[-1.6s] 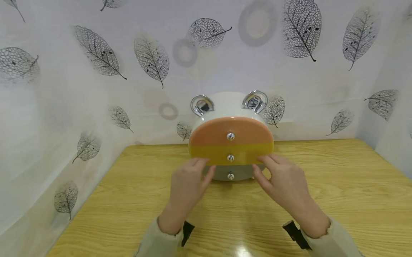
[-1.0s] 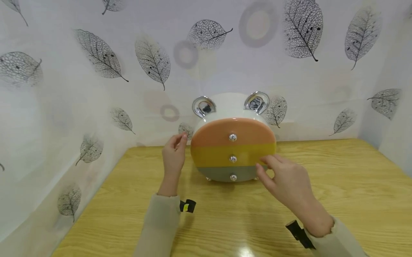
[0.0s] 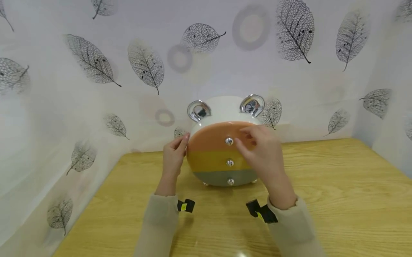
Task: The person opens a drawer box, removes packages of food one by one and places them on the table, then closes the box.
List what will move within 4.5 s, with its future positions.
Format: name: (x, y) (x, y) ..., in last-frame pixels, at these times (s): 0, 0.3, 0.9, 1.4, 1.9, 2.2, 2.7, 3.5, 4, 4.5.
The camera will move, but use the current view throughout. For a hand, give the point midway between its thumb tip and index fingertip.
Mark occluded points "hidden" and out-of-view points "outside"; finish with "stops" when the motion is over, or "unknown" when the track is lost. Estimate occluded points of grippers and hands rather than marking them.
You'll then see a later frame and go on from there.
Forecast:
orange drawer: (229, 137) (229, 137) (228, 137) (228, 136) (228, 137) (228, 139) (228, 143) (229, 150) (229, 152) (230, 154)
right hand: (239, 136) (230, 137) (226, 141) (226, 140) (227, 142) (228, 144) (231, 150) (234, 158) (236, 163) (236, 165)

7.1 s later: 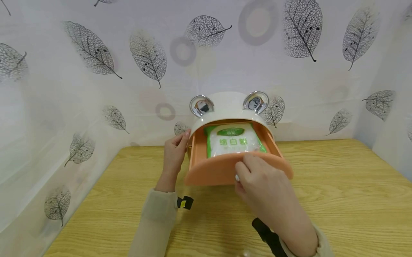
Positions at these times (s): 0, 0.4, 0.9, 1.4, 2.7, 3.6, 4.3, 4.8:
green and white sugar bag: (234, 141) (234, 141) (234, 141) (234, 141) (234, 141) (228, 147) (222, 146) (229, 144)
right hand: (244, 180) (243, 185) (243, 188) (243, 184) (264, 157) (257, 162) (247, 149) (247, 130)

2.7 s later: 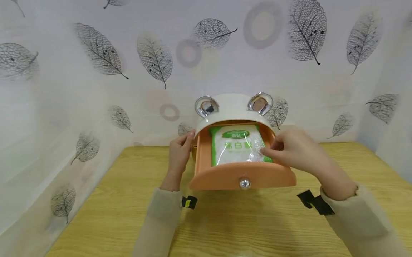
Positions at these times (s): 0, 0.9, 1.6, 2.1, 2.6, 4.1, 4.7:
green and white sugar bag: (239, 146) (234, 146) (229, 145) (237, 142) (243, 140) (289, 133) (340, 135)
right hand: (268, 158) (261, 162) (251, 149) (252, 131) (259, 127) (318, 118) (377, 121)

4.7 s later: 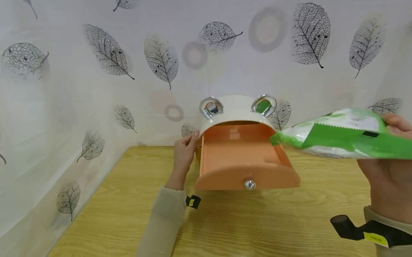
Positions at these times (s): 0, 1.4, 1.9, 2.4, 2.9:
green and white sugar bag: (344, 136) hidden (322, 169) (312, 182) (307, 190)

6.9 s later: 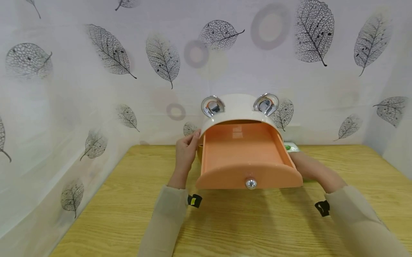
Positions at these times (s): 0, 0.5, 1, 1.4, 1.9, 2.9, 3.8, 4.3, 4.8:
orange drawer: (247, 160) (247, 160) (247, 160) (247, 160) (247, 160) (247, 160) (245, 151) (243, 148) (243, 146)

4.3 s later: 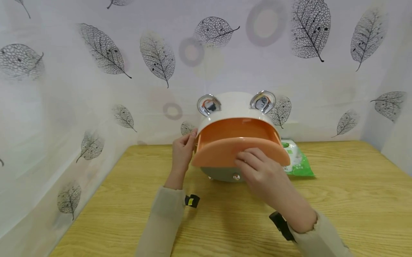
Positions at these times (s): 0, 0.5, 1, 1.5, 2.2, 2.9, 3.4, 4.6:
orange drawer: (240, 146) (240, 145) (239, 142) (238, 137) (238, 132) stops
right hand: (235, 164) (236, 163) (236, 156) (237, 151) (237, 148) (235, 149) (233, 158) (235, 158)

